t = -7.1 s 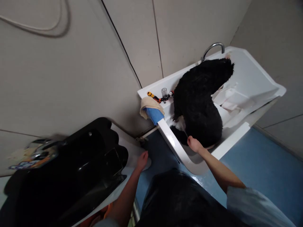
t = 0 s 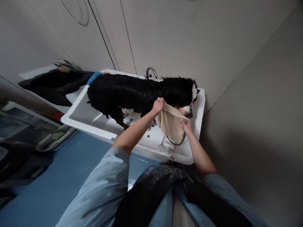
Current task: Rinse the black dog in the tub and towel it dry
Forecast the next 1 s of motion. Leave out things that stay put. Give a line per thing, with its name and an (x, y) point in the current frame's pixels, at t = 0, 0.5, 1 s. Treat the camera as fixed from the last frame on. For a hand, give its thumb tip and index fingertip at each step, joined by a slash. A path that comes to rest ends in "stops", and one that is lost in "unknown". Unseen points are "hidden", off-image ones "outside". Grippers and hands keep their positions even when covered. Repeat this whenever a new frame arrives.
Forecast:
beige towel: (171, 122) (160, 123) (157, 129)
left hand: (162, 98)/(163, 104) (161, 107)/(162, 111) (158, 111)/(156, 115)
right hand: (180, 119)/(179, 121) (168, 130)/(167, 129) (179, 118)/(181, 116)

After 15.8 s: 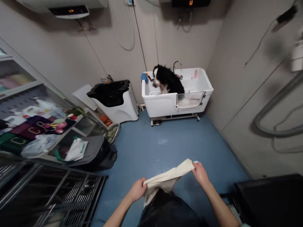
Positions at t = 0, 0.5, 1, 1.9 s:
beige towel: (167, 179) (169, 114) (150, 76) (158, 77)
left hand: (145, 184)/(146, 187) (159, 108)/(158, 111) (141, 72)/(135, 71) (167, 76)/(164, 75)
right hand: (193, 168)/(190, 167) (188, 111)/(185, 114) unknown

